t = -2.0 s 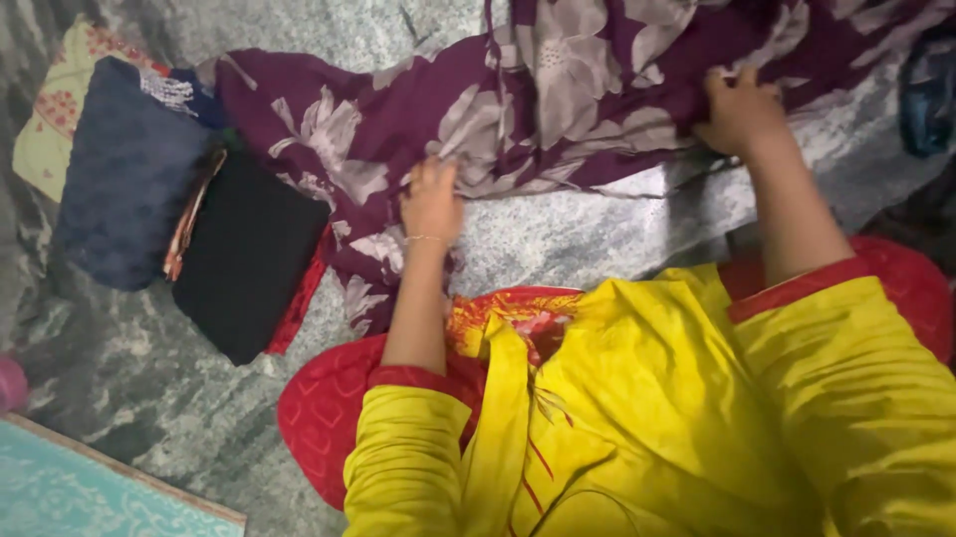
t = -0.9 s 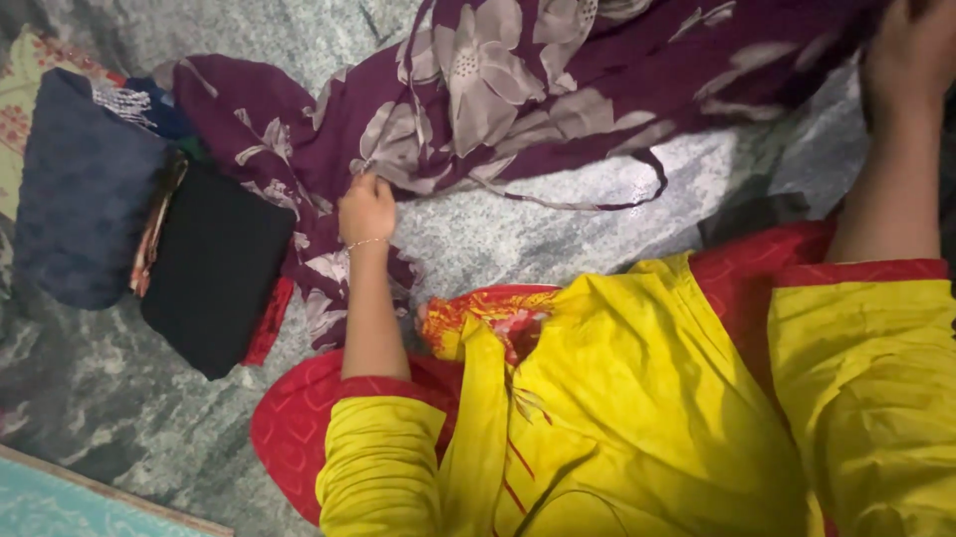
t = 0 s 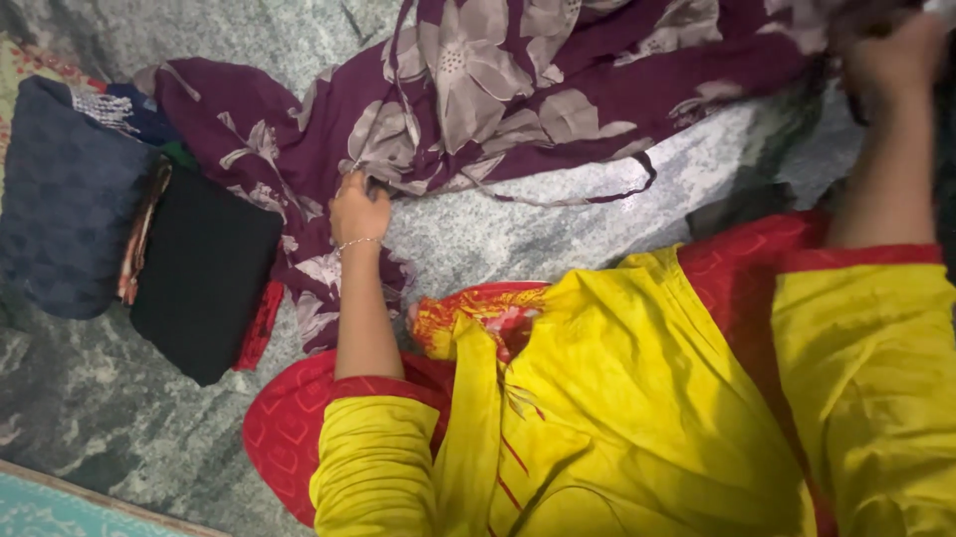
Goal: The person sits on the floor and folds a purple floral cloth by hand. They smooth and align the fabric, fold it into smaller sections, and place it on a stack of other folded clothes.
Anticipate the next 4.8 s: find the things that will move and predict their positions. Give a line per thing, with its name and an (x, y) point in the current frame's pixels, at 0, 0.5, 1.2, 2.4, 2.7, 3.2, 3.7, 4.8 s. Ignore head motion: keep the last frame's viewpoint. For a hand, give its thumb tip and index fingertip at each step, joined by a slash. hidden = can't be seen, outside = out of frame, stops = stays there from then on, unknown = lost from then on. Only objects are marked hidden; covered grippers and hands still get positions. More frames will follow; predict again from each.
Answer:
purple floral cloth: (456, 107) (447, 111) (455, 109) (455, 133) (452, 143) (444, 140) (465, 152) (463, 135)
left hand: (381, 190)/(363, 173) (378, 196)/(358, 175) (450, 194)/(427, 155) (563, 211)/(559, 191) (568, 226)/(565, 212) (548, 199)/(545, 194) (600, 259)/(609, 245) (470, 178)/(442, 162)

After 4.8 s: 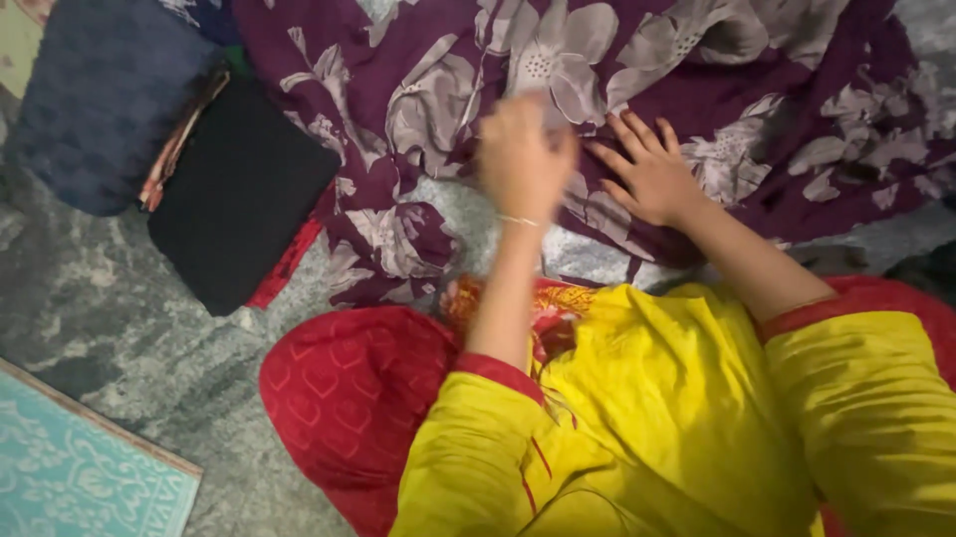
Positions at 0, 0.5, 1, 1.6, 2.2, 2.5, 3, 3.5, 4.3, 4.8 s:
purple floral cloth: (583, 104) (597, 129) (589, 118) (577, 110) (586, 128) (565, 76) (574, 68) (577, 99) (631, 79) (711, 103)
left hand: (585, 146)/(560, 124) (503, 52)/(494, 24) (605, 207)/(623, 199) (538, 156)/(543, 125) (498, 163)/(486, 116) (465, 136)/(454, 88) (583, 136)/(580, 88) (769, 19)/(782, 3) (753, 19)/outside outside
right hand: (608, 190)/(593, 147) (612, 190)/(604, 155) (687, 92)/(653, 76) (771, 153)/(777, 107) (813, 174)/(835, 126) (879, 105)/(893, 66) (829, 111)/(835, 103) (846, 117)/(877, 93) (864, 103)/(871, 85) (909, 99)/(927, 70)

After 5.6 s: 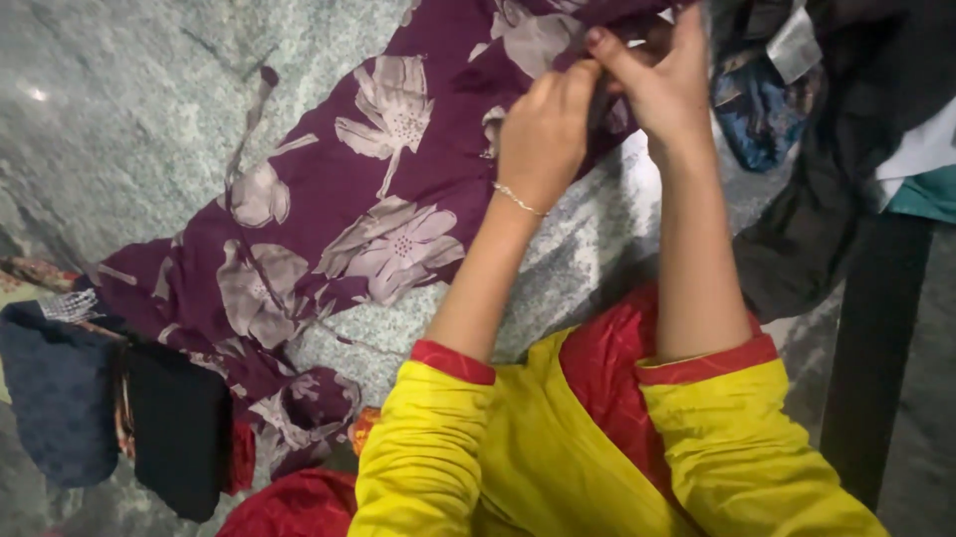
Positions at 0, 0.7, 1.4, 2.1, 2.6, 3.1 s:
purple floral cloth: (373, 186) (335, 204) (360, 225) (372, 224) (376, 212) (372, 221)
left hand: (576, 103)/(590, 66) (426, 202)/(423, 178) (633, 133)/(589, 73) (410, 42)/(413, 41) (567, 43)/(557, 57) (484, 37)/(484, 47)
right hand: (604, 44)/outside (726, 1)/outside (645, 38)/(656, 25) (671, 66)/(676, 67) (690, 20)/(695, 40) (683, 61)/(686, 52)

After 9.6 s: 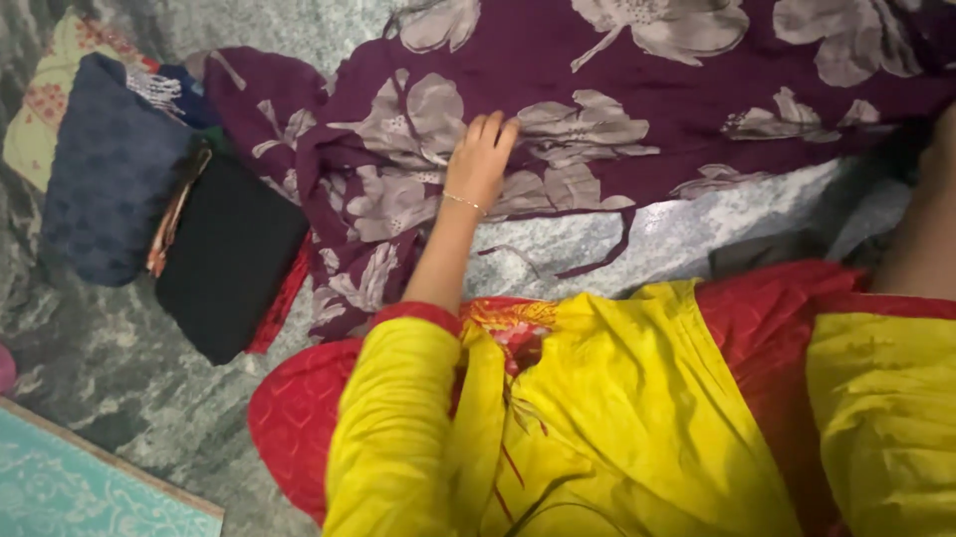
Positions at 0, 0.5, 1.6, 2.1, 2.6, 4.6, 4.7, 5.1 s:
purple floral cloth: (553, 104) (553, 107) (570, 35) (512, 31) outside (546, 68) (550, 61) (556, 59)
left hand: (497, 153)/(508, 124) (475, 159)/(474, 148) (502, 105)/(522, 66) (361, 16)/outside (463, 56)/(477, 10) (527, 56)/outside (526, 55)/outside (523, 52)/outside

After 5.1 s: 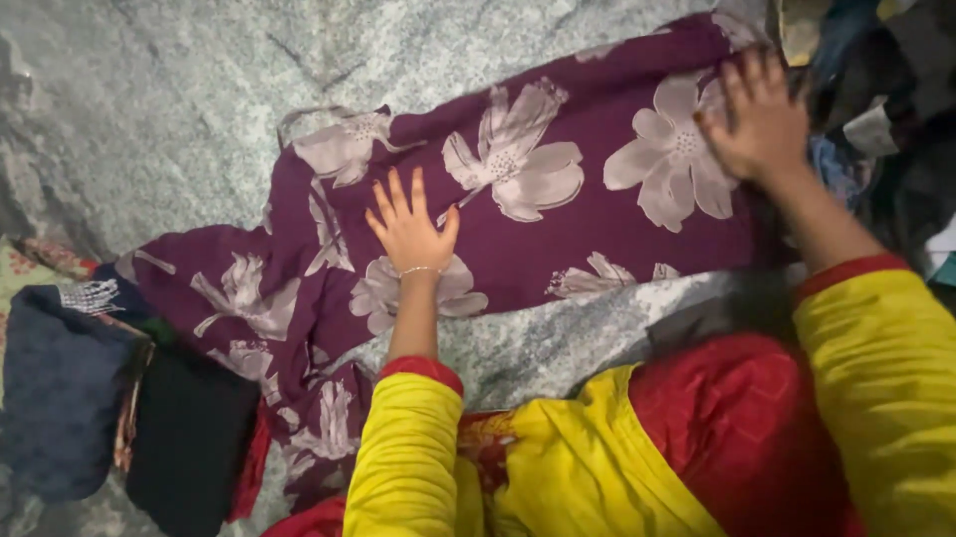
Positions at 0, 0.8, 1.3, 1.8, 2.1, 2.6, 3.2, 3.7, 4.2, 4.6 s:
purple floral cloth: (485, 209) (482, 188) (465, 203) (461, 210) (470, 210) (483, 220) (482, 226) (480, 210) (459, 217) (491, 199)
left hand: (454, 208)/(416, 167) (477, 247)/(455, 208) (390, 321)/(368, 288) (360, 315)/(352, 293) (385, 311)/(386, 291) (414, 347)/(408, 324) (390, 333)/(375, 324) (384, 344)/(387, 325) (421, 330)/(431, 300) (418, 340)/(404, 307)
right hand: (680, 132)/(701, 82) (586, 167)/(576, 112) (535, 219)/(536, 166) (532, 225)/(533, 192) (523, 244)/(520, 227) (552, 273)/(532, 234) (563, 275)/(512, 228) (600, 207)/(604, 195) (482, 308)/(452, 271) (511, 259)/(498, 224)

